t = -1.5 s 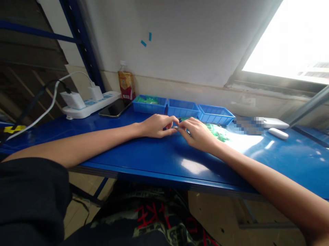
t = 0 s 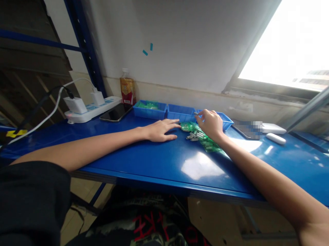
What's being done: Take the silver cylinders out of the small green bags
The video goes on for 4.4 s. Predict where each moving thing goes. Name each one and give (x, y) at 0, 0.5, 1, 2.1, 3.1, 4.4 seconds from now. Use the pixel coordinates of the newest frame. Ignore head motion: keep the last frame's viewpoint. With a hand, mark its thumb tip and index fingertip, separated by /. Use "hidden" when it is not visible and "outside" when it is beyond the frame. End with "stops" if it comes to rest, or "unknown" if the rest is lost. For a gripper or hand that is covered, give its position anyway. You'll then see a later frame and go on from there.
left hand: (176, 138)/(182, 128) (171, 130)/(172, 127) (178, 133)/(178, 128) (177, 136)/(178, 133) (177, 135)/(177, 136) (177, 135)/(175, 137)
right hand: (197, 116)/(199, 116) (191, 122)/(192, 117) (177, 140)/(177, 136) (178, 134)/(180, 136) (177, 138)/(180, 139) (180, 139)/(181, 138)

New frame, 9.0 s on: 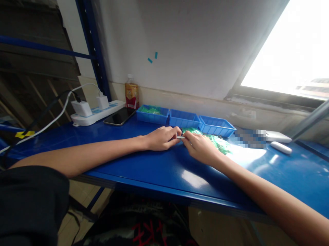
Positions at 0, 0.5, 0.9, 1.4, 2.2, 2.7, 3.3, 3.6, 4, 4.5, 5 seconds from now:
small green bag: (190, 130) (190, 130) (190, 130) (190, 130) (190, 130) (185, 136) (181, 140) (177, 147) (184, 144) (184, 150) (189, 153)
left hand: (179, 142)/(180, 138) (181, 139)/(179, 139) (179, 141)/(180, 138) (180, 139)/(181, 136) (179, 143)/(181, 136) (179, 143)/(181, 137) (176, 140)/(180, 135) (172, 134)/(178, 130) (175, 138)/(179, 137) (175, 135)/(174, 134) (176, 135)/(176, 134)
right hand: (183, 138)/(184, 142) (182, 141)/(182, 137) (183, 138)/(184, 141) (185, 137)/(185, 137) (189, 136)/(188, 127) (188, 137)/(182, 135) (182, 138)/(179, 131) (177, 146)/(173, 137) (197, 131)/(189, 127) (181, 149)/(179, 142) (189, 140)/(189, 137)

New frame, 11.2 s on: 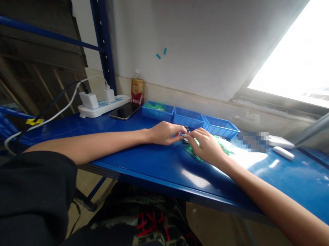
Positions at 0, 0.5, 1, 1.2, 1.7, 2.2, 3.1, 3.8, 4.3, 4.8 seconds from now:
right hand: (187, 137)/(187, 142) (186, 139)/(186, 139) (185, 140)/(186, 136) (189, 136)/(189, 136) (207, 124)/(207, 124) (196, 132)/(197, 133) (202, 133)/(199, 132) (186, 135)/(186, 137) (184, 138)/(185, 134) (185, 134)/(186, 138)

